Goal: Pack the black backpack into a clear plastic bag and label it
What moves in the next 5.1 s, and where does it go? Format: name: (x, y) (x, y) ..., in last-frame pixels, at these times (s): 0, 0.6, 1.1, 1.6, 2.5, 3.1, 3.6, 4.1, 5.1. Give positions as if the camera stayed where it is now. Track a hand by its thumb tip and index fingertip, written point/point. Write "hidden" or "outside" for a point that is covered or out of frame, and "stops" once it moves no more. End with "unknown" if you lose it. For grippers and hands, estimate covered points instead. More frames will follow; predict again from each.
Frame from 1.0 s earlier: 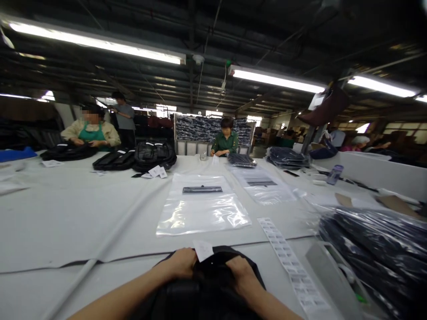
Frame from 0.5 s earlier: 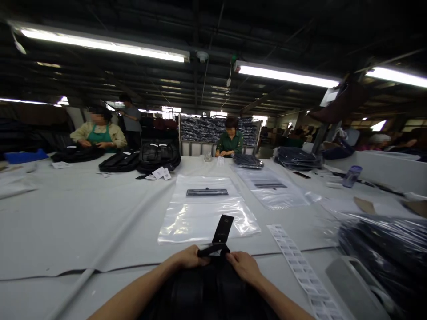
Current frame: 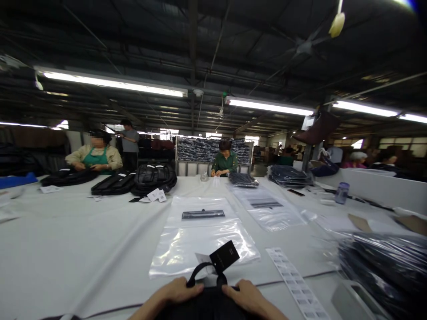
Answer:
black backpack: (206, 308) outside outside outside (214, 317) outside outside (210, 318) outside
black and white hang tags: (223, 257) (216, 263) (215, 262) (215, 262) (227, 248) (244, 278) (257, 276) (220, 284) hidden
left hand: (203, 289)/(196, 300) (201, 274)/(189, 284) (202, 272)/(190, 279) (195, 251)/(191, 261) (226, 259)/(229, 255) (221, 262)/(222, 257) (206, 255)/(202, 265) (222, 272)/(225, 277) (232, 301)/(226, 301)
right hand: (225, 287)/(235, 298) (225, 269)/(233, 290) (219, 315)/(222, 288) outside/(221, 293) (232, 290)/(229, 274) (231, 260)/(232, 259) (245, 265)/(245, 268) (224, 256)/(226, 250) (238, 297)/(238, 282)

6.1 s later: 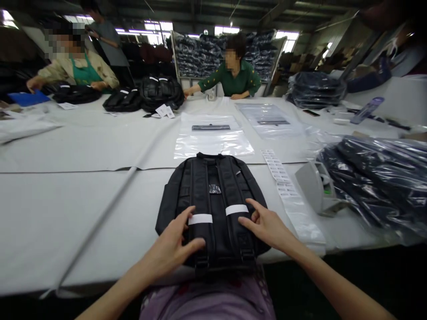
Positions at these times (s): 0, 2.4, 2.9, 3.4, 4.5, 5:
black backpack: (212, 209) (208, 173) (212, 172) (211, 167) stops
left hand: (200, 236)/(195, 207) (194, 149)/(198, 147) (209, 160)/(210, 159) (206, 150)/(204, 153) (206, 136)/(203, 136) (182, 139)/(179, 138)

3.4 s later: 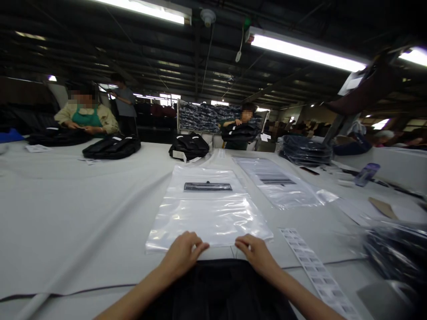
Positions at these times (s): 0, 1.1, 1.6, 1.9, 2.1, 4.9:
left hand: (206, 244)/(202, 248) (205, 206)/(201, 206) (170, 210)/(165, 210) (161, 199)/(164, 201) (164, 200)/(165, 200) unknown
right hand: (238, 242)/(236, 245) (236, 212)/(238, 212) (264, 223)/(268, 225) (263, 227)/(266, 225) unknown

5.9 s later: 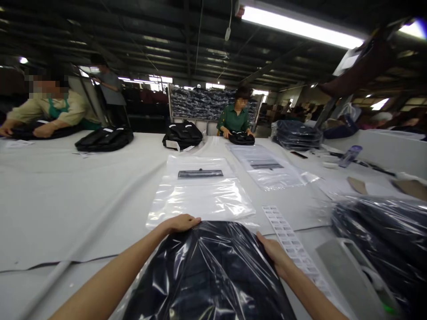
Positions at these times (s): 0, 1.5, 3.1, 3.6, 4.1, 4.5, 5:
black backpack: (210, 277) outside (201, 293) stops
clear plastic bag: (210, 276) outside outside outside outside outside hidden
left hand: (201, 216)/(195, 229) outside unknown
right hand: (257, 235)/(254, 245) outside outside unknown

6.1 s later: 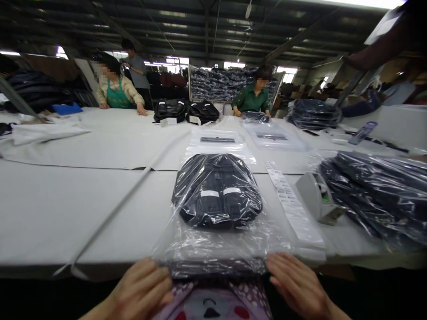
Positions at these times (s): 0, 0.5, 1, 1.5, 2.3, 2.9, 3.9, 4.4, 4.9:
clear plastic bag: (217, 212) (215, 207) (216, 202) (217, 199) (218, 200) (217, 193) stops
left hand: (171, 276)/(178, 270) (211, 230)/(225, 218) (206, 234)/(215, 234) (204, 234)/(214, 237) (205, 264)/(217, 239) (206, 226)/(208, 232) (210, 199)/(209, 212) (212, 204)/(208, 212) (212, 203)/(209, 214)
right hand: (271, 271)/(262, 259) (233, 230)/(226, 219) (241, 227)/(228, 224) (240, 230)/(233, 226) (247, 238)/(242, 240) (246, 227)/(238, 223) (238, 197)/(240, 196) (244, 194)/(241, 196) (235, 196)/(239, 195)

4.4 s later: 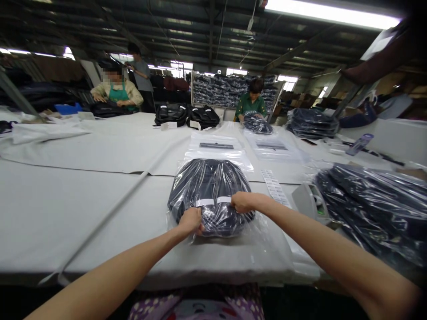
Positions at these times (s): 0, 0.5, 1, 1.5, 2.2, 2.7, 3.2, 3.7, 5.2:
left hand: (207, 215)/(203, 222) (207, 213)/(203, 224) (200, 210)/(202, 220) (200, 208)/(202, 217) (177, 206)/(184, 197) (166, 208)/(163, 221) (223, 232)/(216, 227) (226, 214)/(223, 204) (227, 216)/(230, 215)
right hand: (239, 206)/(237, 208) (230, 208)/(234, 206) (232, 208)/(227, 210) (213, 213)/(215, 199) (207, 213)/(211, 209) (209, 211)/(212, 209) (211, 209)/(214, 209) (270, 233)/(261, 204) (287, 205)/(285, 209)

